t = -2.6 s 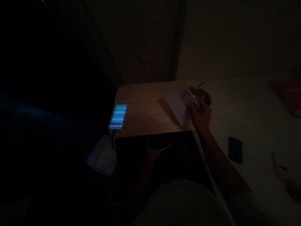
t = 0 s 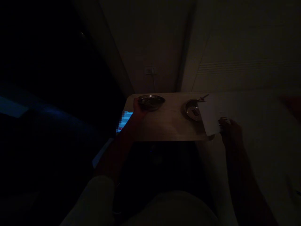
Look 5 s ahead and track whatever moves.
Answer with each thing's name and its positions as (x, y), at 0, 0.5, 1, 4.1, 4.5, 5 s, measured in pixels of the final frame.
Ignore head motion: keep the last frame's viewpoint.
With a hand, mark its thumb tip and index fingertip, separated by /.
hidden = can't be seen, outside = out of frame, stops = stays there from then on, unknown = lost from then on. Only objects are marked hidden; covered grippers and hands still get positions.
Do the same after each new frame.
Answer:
round steel dish: (194, 110) (194, 110) (194, 110) (171, 147) stops
white card with stripes: (214, 114) (207, 109) (204, 110) (186, 132) stops
right hand: (220, 120)/(221, 120) (213, 111)/(215, 111) (210, 112)/(211, 112) (190, 133)/(192, 132) stops

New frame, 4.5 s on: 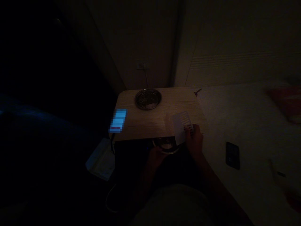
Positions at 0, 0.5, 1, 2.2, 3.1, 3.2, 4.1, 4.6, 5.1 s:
white card with stripes: (182, 127) (182, 127) (181, 127) hidden (173, 114) (173, 115) (171, 124) (173, 124) (174, 122)

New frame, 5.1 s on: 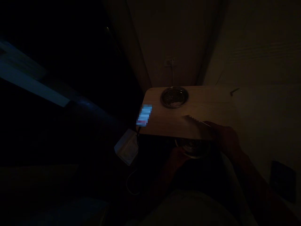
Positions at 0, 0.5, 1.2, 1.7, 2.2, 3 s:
white card with stripes: (200, 123) (199, 121) (214, 119) (217, 121) (209, 126) (209, 138)
right hand: (207, 129)/(203, 123) (205, 128)/(201, 122) (217, 120)/(217, 121) (222, 122)/(222, 125) (214, 127)/(214, 130) (215, 137)/(217, 141)

